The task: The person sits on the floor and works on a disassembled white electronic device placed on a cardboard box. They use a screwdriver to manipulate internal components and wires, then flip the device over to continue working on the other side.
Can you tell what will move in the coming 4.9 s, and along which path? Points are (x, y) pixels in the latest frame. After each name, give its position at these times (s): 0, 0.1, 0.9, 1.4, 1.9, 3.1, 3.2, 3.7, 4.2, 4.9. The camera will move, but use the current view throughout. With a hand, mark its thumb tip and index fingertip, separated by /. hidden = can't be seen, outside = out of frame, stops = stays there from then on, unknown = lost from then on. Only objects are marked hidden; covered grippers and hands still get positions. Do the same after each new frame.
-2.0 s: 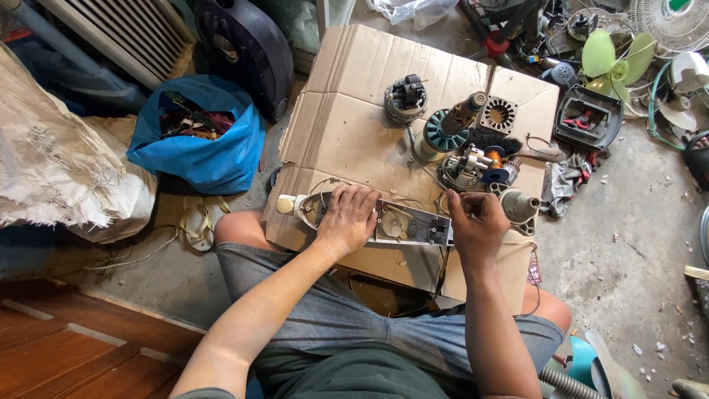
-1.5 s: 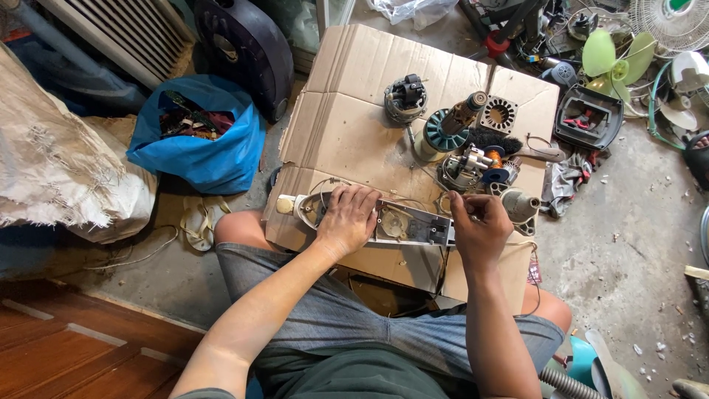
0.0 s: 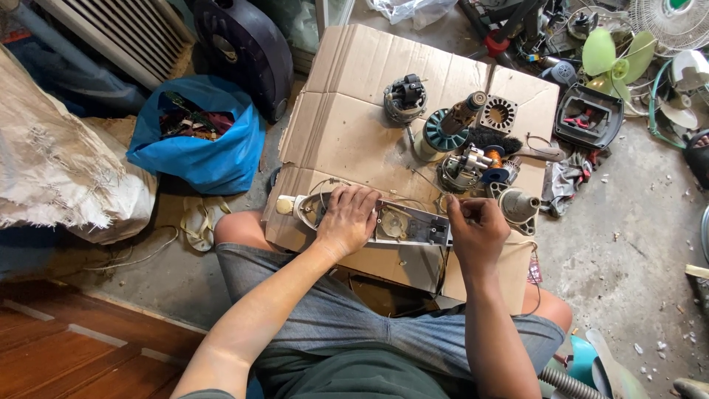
thin red-handled screwdriver: (456, 205) (456, 205) (465, 207) (474, 226) (476, 236) (448, 249) (448, 249) (450, 246) (477, 249) (475, 224)
right hand: (452, 198)/(465, 208) (451, 197)/(464, 208) (472, 208)/(492, 207) (507, 221)/(512, 207) (506, 245)/(516, 244) (382, 229)/(406, 212) (379, 229)/(405, 211) (380, 229)/(408, 211) (407, 228)/(413, 211) (505, 214)/(501, 208)

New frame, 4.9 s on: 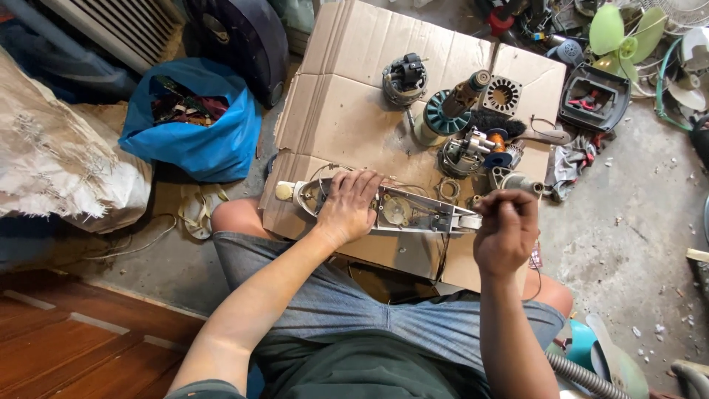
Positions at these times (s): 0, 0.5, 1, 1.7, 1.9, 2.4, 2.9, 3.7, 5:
thin red-handled screwdriver: (479, 212) (474, 228) (471, 220) (472, 217) (475, 217) (471, 220) (462, 226) (450, 234) (461, 190)
right hand: (509, 202)/(505, 196) (475, 220)/(481, 218) (461, 220)/(479, 218) (461, 217)/(478, 218) (462, 218)/(477, 218) (464, 217)/(482, 204) (408, 218)/(415, 210) (383, 218)/(406, 200) (456, 186)/(451, 184)

